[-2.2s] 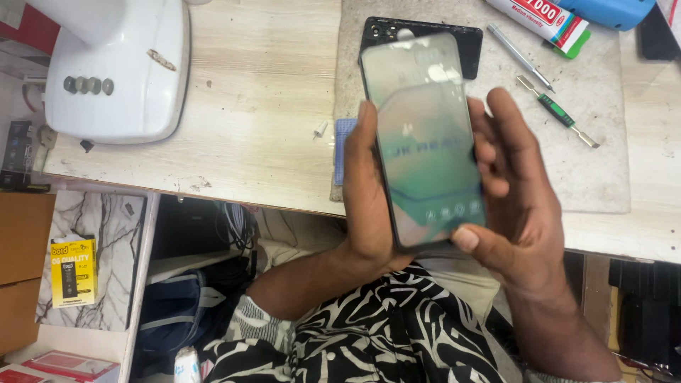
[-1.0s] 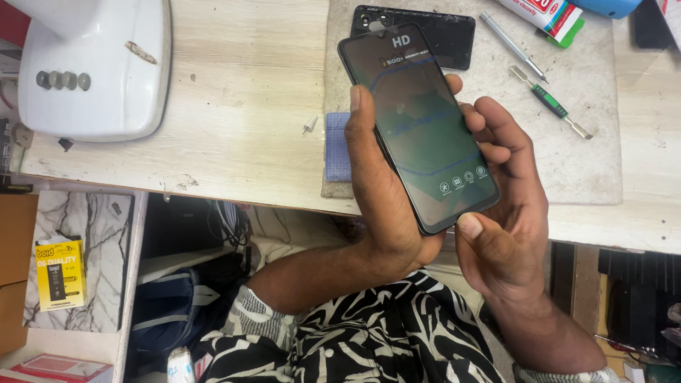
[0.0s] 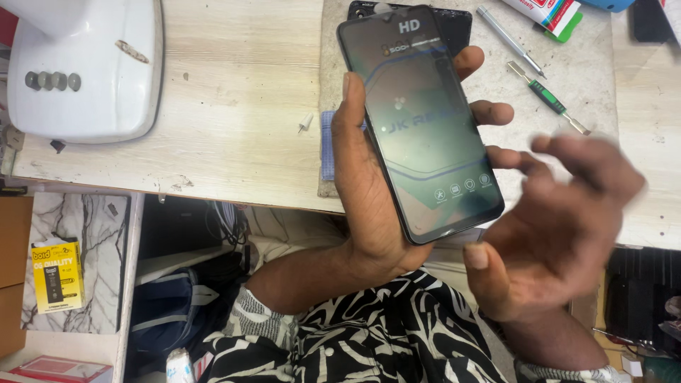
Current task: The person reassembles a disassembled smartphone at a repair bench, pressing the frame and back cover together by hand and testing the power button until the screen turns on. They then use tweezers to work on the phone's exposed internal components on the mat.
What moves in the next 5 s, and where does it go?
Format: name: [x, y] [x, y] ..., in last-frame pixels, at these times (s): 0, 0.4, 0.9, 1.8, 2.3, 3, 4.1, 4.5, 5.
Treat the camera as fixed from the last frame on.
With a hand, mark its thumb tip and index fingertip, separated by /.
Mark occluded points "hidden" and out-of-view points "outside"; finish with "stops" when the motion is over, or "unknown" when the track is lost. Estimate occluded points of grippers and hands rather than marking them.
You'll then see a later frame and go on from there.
black smartphone with printed screen film: [419, 124] [411, 131] [405, 129] [394, 136] [394, 136] [464, 150] [478, 161] [477, 155] [461, 137]
left hand: [341, 97]/[458, 77] [349, 101]/[448, 107] [347, 107]/[444, 107] [335, 133]/[428, 115] [333, 144]/[423, 112] [387, 110]/[492, 133] [407, 114]/[524, 140] [392, 114]/[513, 135] [468, 128]/[477, 75]
right hand: [464, 234]/[529, 171] [436, 246]/[452, 248] [436, 242]/[455, 244] [432, 264]/[481, 260] [446, 288]/[459, 273] [472, 226]/[539, 221] [483, 287]/[514, 262] [536, 250]/[572, 222] [534, 262]/[592, 223]

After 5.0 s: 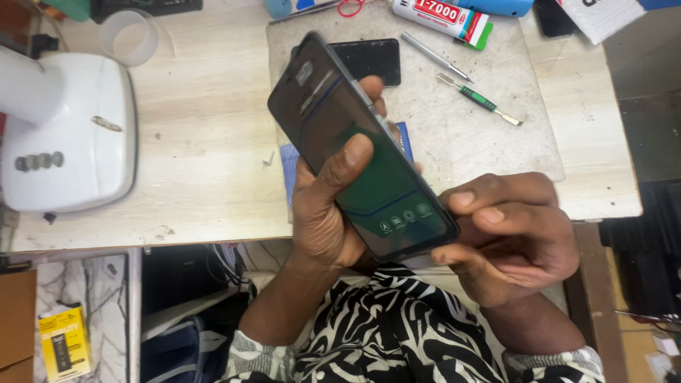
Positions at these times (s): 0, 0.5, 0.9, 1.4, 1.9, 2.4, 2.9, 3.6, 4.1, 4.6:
black smartphone with printed screen film: [362, 154] [361, 206] [354, 236] [335, 244] [344, 254] [329, 232] [329, 221] [329, 239] [332, 223] [357, 167]
left hand: [359, 147]/[373, 99] [339, 224]/[332, 182] [344, 262]/[331, 227] [340, 278]/[324, 248] [341, 293]/[325, 271] [306, 263]/[291, 229] [308, 252]/[293, 216] [329, 279]/[316, 252] [352, 256]/[346, 223] [390, 206]/[395, 164]
right hand: [446, 253]/[485, 210] [466, 260]/[494, 239] [461, 288]/[492, 269] [424, 290]/[463, 273] [441, 280]/[483, 257] [440, 223]/[457, 223] [425, 251]/[462, 216] [416, 266]/[455, 245] [438, 220]/[469, 215] [450, 204]/[472, 192]

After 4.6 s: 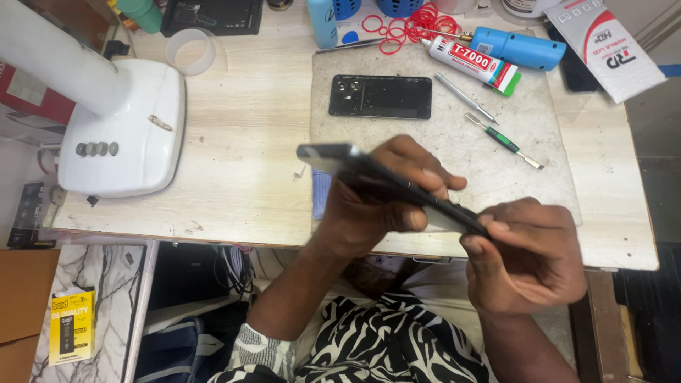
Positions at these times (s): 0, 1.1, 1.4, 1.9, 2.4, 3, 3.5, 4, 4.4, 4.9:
black smartphone with printed screen film: [394, 189] [392, 200] [394, 203] [385, 193] [392, 196] [382, 189] [385, 204] [398, 208] [398, 215] [401, 218]
left hand: [423, 227]/[431, 190] [434, 228]/[438, 201] [436, 227]/[441, 203] [404, 198]/[408, 179] [421, 202]/[420, 183] [407, 188]/[403, 170] [407, 205]/[408, 191] [412, 184]/[423, 191] [411, 188]/[422, 194] [415, 193]/[423, 199]
right hand: [476, 233]/[497, 225] [462, 244]/[476, 242] [461, 242]/[476, 249] [440, 262]/[446, 236] [438, 215]/[453, 210] [423, 230]/[431, 218] [422, 242]/[420, 241] [452, 243]/[436, 234] [439, 239]/[428, 236] [477, 285]/[454, 280]

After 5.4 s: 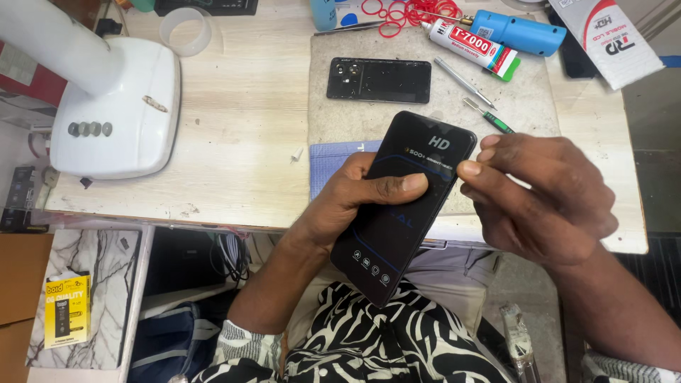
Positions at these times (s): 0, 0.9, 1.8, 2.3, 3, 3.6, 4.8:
black smartphone with printed screen film: [402, 206] [403, 213] [393, 212] [397, 220] [394, 226] [393, 235] [399, 240]
left hand: [415, 180]/[428, 185] [413, 193]/[429, 193] [405, 196]/[414, 195] [409, 212]/[418, 210] [405, 216]/[414, 214] [404, 229]/[416, 225] [407, 242]/[420, 232]
right hand: [461, 172]/[467, 168] [448, 202]/[466, 185] [444, 197]/[453, 173] [412, 262]/[468, 153] [420, 252]/[461, 161] [469, 195]/[469, 171] [450, 230]/[472, 188]

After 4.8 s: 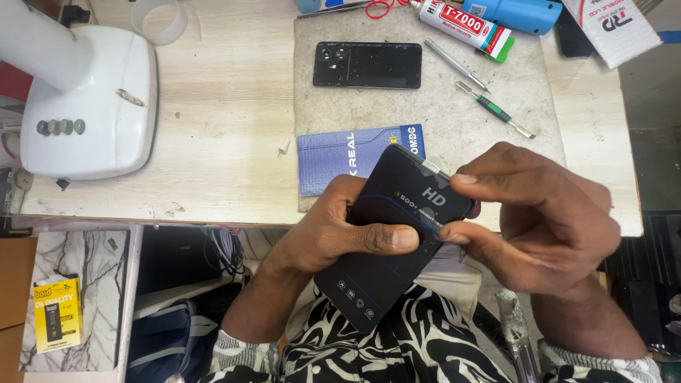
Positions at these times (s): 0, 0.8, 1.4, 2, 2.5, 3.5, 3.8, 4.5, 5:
black smartphone with printed screen film: [394, 236] [396, 244] [394, 240] [393, 267] [414, 265] [423, 265] [427, 267] [425, 259] [424, 260]
left hand: [402, 237]/[416, 225] [403, 246]/[419, 232] [404, 242]/[414, 232] [402, 284]/[416, 263] [426, 300]/[430, 264] [442, 289]/[425, 263] [443, 293]/[425, 266] [434, 287]/[424, 262] [437, 285]/[425, 261]
right hand: [447, 225]/[471, 178] [462, 235]/[476, 193] [428, 285]/[433, 255] [472, 260]/[472, 202] [478, 268]/[475, 228] [482, 261]/[472, 221] [468, 259]/[469, 224] [428, 295]/[447, 293] [416, 290]/[434, 293]

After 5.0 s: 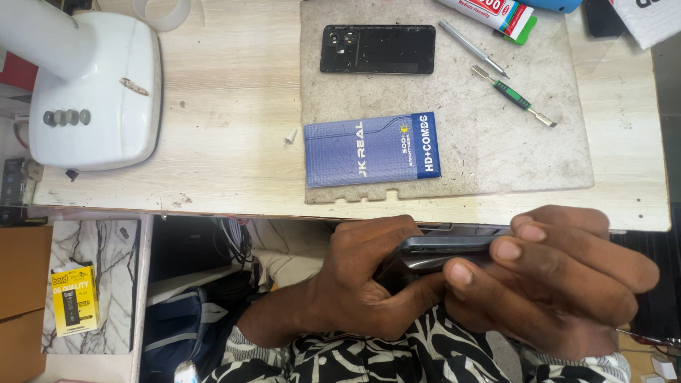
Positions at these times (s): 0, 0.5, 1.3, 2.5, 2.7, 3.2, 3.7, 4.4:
black smartphone with printed screen film: [439, 255] [435, 242] [423, 228] [431, 240] [431, 242] [436, 257] [433, 256] [430, 261]
left hand: [453, 281]/[440, 256] [431, 244]/[434, 228] [394, 256]/[413, 218] [402, 240]/[414, 220] [399, 245]/[409, 223] [406, 259]/[419, 237] [403, 260]/[417, 238] [401, 261]/[413, 243]
right hand: [430, 286]/[451, 290] [499, 247]/[504, 224] [421, 235]/[440, 232] [489, 238]/[468, 207] [481, 245]/[458, 221] [482, 250]/[464, 235] [481, 251]/[461, 237] [476, 250]/[459, 237]

